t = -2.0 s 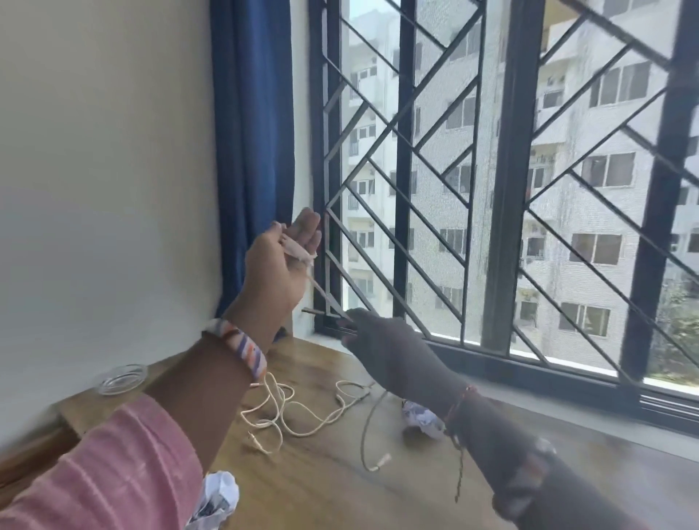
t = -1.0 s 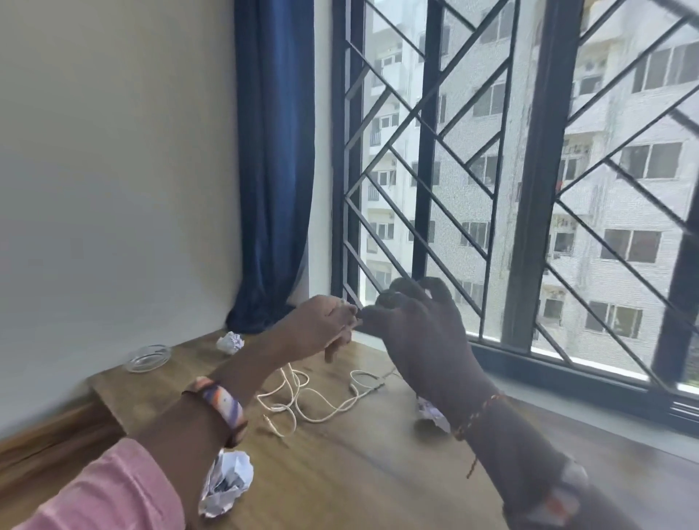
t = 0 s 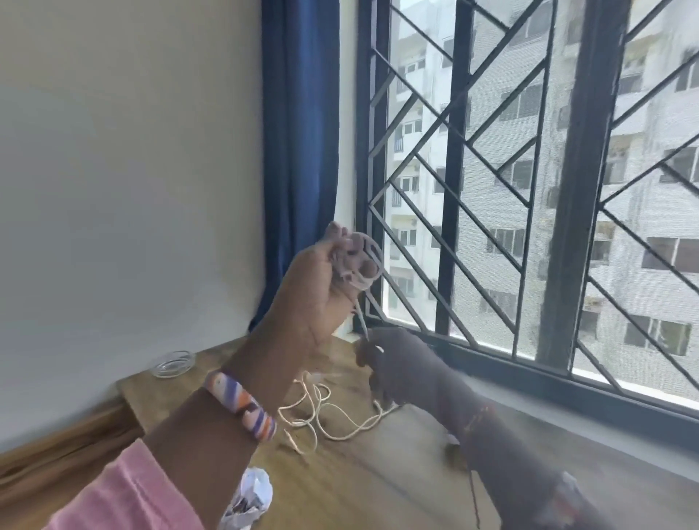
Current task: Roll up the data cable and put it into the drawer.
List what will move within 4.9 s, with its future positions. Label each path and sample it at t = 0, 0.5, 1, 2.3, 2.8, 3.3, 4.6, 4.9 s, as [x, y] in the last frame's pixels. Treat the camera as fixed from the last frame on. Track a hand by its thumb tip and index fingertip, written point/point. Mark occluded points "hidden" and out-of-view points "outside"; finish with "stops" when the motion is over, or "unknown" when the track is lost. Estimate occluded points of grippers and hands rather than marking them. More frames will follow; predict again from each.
white data cable: [357, 266] [263, 307] [163, 303] [176, 325] [185, 299] [194, 284] [165, 315] [161, 314]
left hand: [346, 223]/[356, 233] [265, 279]/[261, 311] [145, 269]/[134, 294] [155, 288]/[176, 302] [174, 290]/[166, 301] [172, 274]/[178, 280] [161, 303]/[175, 304] [138, 303]/[139, 294]
right hand: [369, 350]/[362, 366] [284, 273]/[278, 283] [162, 273]/[138, 299] [166, 315]/[147, 317] unknown

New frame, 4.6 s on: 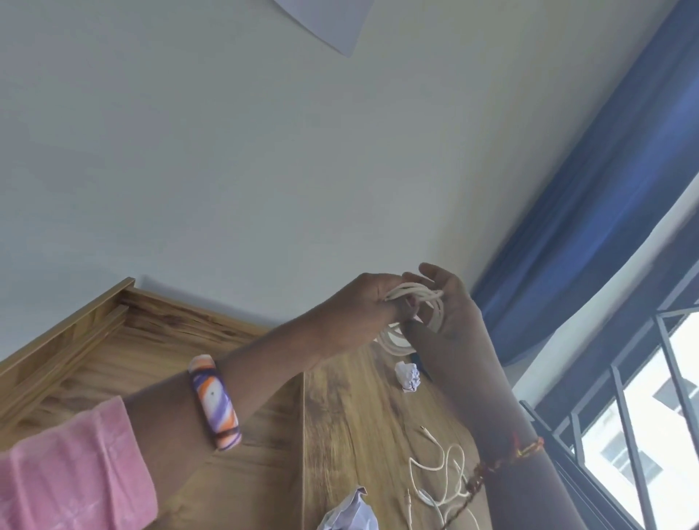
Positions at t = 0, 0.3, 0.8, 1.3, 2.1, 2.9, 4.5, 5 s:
white data cable: [413, 316] [406, 310] [421, 308] [401, 333] [349, 346] outside hidden hidden
white data cable: [438, 472] [438, 472] [438, 472] [438, 472] [438, 472] [438, 472] [520, 443] [600, 330]
left hand: [418, 302]/[426, 310] [396, 288]/[397, 278] [419, 310]/[412, 291] [397, 331]/[406, 335] [346, 338]/[356, 344] outside [503, 435]/[508, 439] [519, 320]/[537, 323]
right hand: [402, 314]/[412, 267] [411, 302]/[420, 278] [418, 303]/[427, 286] [399, 330]/[425, 276] [375, 320]/[356, 324] outside [571, 404]/[555, 390] outside

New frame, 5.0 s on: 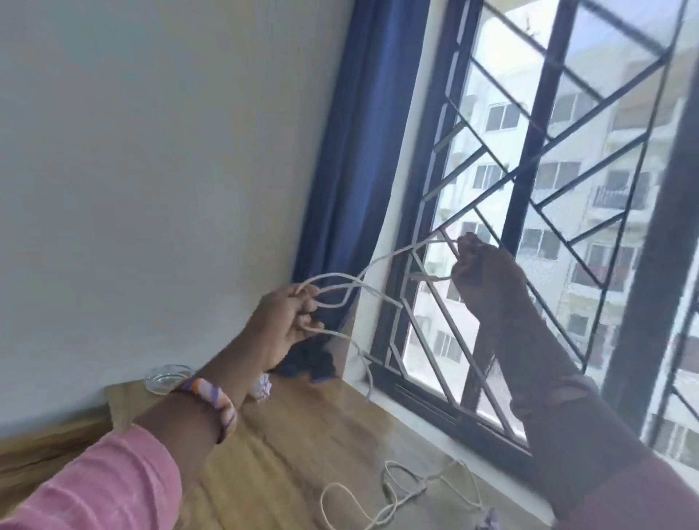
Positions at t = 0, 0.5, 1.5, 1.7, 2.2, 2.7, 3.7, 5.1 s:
white data cable: [355, 286] [315, 317] [379, 230] [327, 259] [333, 233] [283, 240] [265, 278] [279, 213]
left hand: [307, 299]/[317, 297] [230, 282]/[233, 264] [311, 186]/[304, 200] [270, 160]/[286, 153] [320, 220]/[317, 241] [175, 144]/[180, 137] [139, 194]/[148, 208] [268, 176]/[282, 192]
right hand: [460, 247]/[460, 245] [442, 330]/[442, 325] [420, 254]/[407, 260] [347, 282]/[342, 286] [374, 211]/[396, 226] [357, 293]/[351, 307] [351, 314]/[365, 333] [326, 291]/[330, 306]

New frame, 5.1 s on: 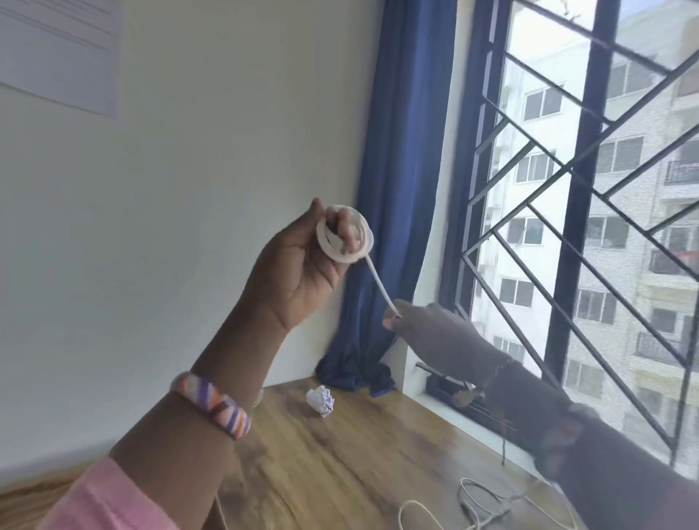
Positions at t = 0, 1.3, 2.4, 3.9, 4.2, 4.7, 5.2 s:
white data cable: [347, 237] [380, 326] [392, 292] [373, 335] [358, 348] [359, 349] [369, 347]
left hand: [331, 204]/[348, 217] [395, 286]/[391, 313] [392, 280]/[393, 236] [383, 310]/[382, 333] [359, 343]/[361, 342] [363, 334]/[374, 338] [357, 336]/[365, 299]
right hand: [390, 306]/[393, 320] [376, 287]/[388, 290] [401, 222]/[391, 268] [373, 335]/[365, 302] [379, 315]/[381, 315] [376, 308]/[371, 308] [371, 312]/[360, 313]

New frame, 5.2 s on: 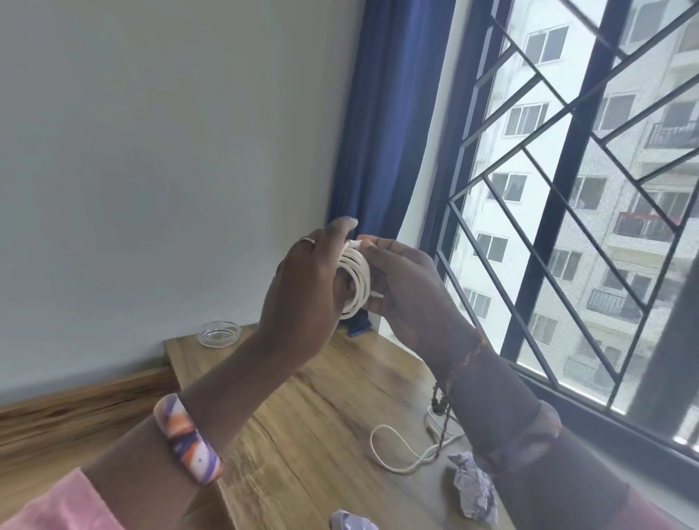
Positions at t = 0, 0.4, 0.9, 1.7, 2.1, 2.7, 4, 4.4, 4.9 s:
white data cable: [353, 280] [348, 283] [340, 306] [319, 311] [275, 363] outside outside hidden hidden
white data cable: [417, 444] [417, 444] [417, 444] [417, 444] [417, 444] [417, 444] [417, 444] [417, 444] [388, 344]
left hand: [341, 268]/[351, 230] [336, 269]/[337, 258] [337, 274]/[353, 271] [325, 264]/[353, 292] [273, 358]/[278, 359] outside [361, 447]/[346, 447] [411, 426]/[417, 399] [360, 328]/[372, 328]
right hand: [357, 243]/[345, 244] [341, 263]/[319, 267] [351, 284]/[339, 271] [328, 275]/[311, 268] [291, 313]/[283, 326] outside [373, 453]/[361, 449] [437, 462]/[417, 432] [370, 409]/[378, 370]

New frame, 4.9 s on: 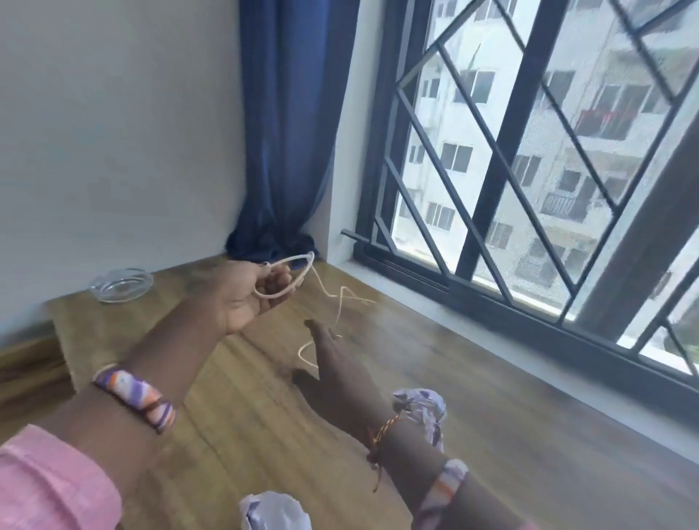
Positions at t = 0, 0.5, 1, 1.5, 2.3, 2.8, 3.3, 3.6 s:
white data cable: [306, 286] [98, 263] outside outside outside hidden hidden hidden
left hand: [273, 267]/[284, 267] [110, 144]/[114, 154] outside unknown
right hand: [289, 367]/[300, 316] [205, 181]/[199, 194] outside outside outside outside outside outside/[206, 25]

